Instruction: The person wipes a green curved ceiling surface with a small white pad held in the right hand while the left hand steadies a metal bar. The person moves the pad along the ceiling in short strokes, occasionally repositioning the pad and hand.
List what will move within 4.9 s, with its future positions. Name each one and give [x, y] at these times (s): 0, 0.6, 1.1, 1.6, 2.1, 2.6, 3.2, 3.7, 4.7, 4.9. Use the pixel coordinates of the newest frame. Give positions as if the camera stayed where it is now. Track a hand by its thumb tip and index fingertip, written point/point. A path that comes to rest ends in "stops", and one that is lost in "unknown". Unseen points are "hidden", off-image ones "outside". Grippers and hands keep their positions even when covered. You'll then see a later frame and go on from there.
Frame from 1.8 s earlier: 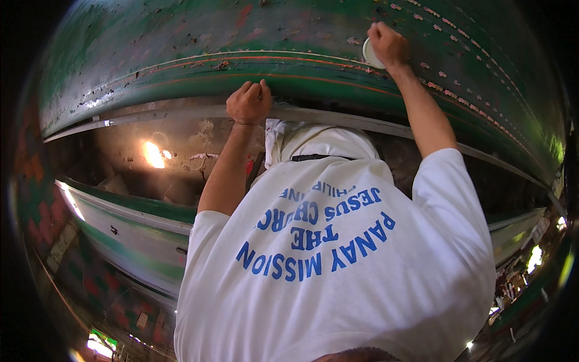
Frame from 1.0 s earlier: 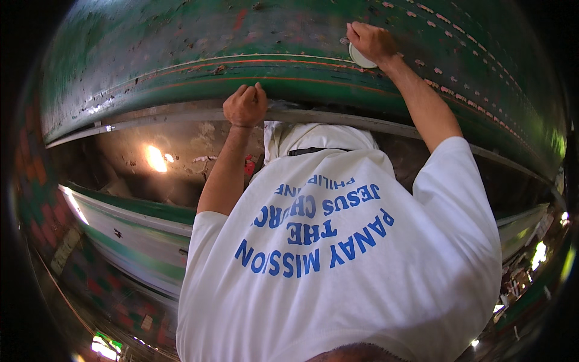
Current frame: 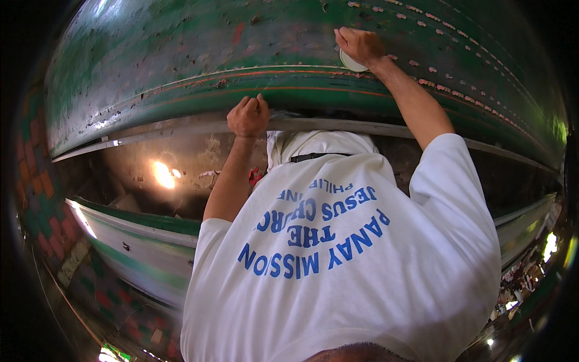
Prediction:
small round white pad: [355, 56] [364, 40] [346, 37] [344, 42] [333, 36] [351, 31] [373, 45] [368, 42] [366, 35] [346, 65]
right hand: [339, 29]/[350, 36] [349, 10]/[360, 19] [326, 11]/[339, 16] [324, 16]/[334, 19] [311, 13]/[317, 15] [334, 11]/[334, 8] [368, 14]/[374, 21] [362, 12]/[369, 18] [345, 15]/[346, 13] [330, 37]/[329, 35]

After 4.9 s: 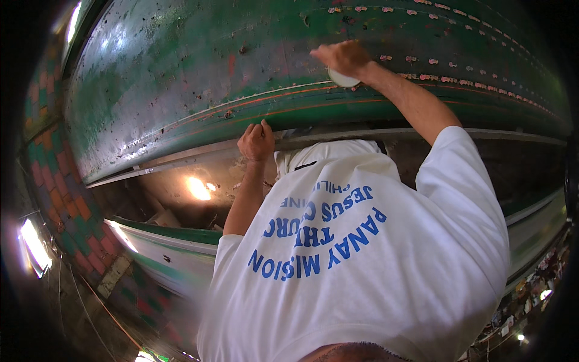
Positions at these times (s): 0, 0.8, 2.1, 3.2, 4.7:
small round white pad: [344, 72] [349, 61] [364, 59] [390, 54] [361, 51]
left hand: [264, 120]/[262, 134] [264, 117]/[263, 129] [281, 118]/[278, 129] [271, 117]/[267, 131] [306, 104]/[308, 117]
right hand: [321, 47]/[321, 45] [327, 34]/[341, 37] [347, 31]/[358, 37] [374, 29]/[386, 35] [330, 41]/[345, 39]

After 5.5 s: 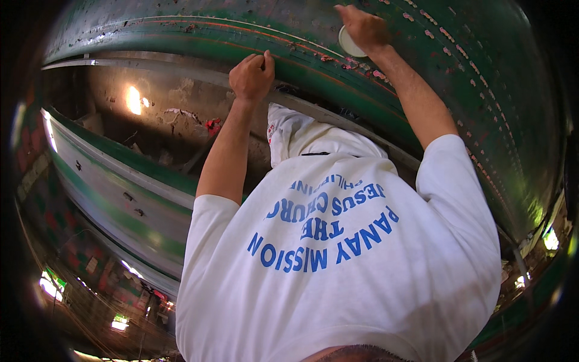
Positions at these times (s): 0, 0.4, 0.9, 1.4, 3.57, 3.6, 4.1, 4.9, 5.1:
small round white pad: [354, 41] [352, 47] [354, 45] [352, 46] [364, 50] [360, 55] [365, 57] [373, 54] [369, 57]
right hand: [333, 15]/[336, 13] [328, 19]/[340, 20] [332, 18]/[346, 23] [330, 17]/[345, 22] [339, 24]/[352, 31] [338, 25]/[350, 32] [354, 22]/[362, 26] [360, 20]/[370, 28] [355, 24]/[364, 32]

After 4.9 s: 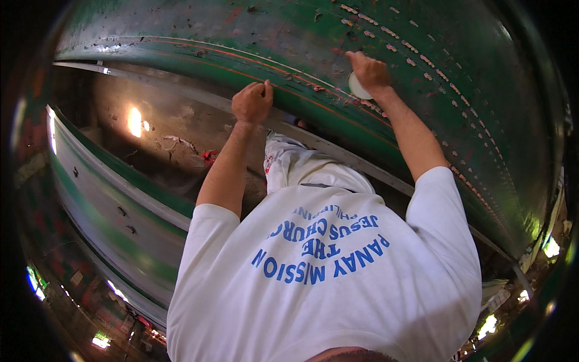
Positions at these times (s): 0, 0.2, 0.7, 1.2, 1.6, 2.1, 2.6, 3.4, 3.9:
small round white pad: [362, 85] [359, 88] [365, 85] [376, 86] [367, 90] [361, 89] [363, 90] [377, 87] [355, 74]
right hand: [351, 53]/[360, 62] [346, 58]/[354, 65] [356, 54]/[363, 61] [371, 56]/[376, 65] [362, 56]/[368, 65] [361, 55]/[367, 65] [361, 58]/[367, 67] [367, 93]/[380, 73] [342, 82]/[354, 63]

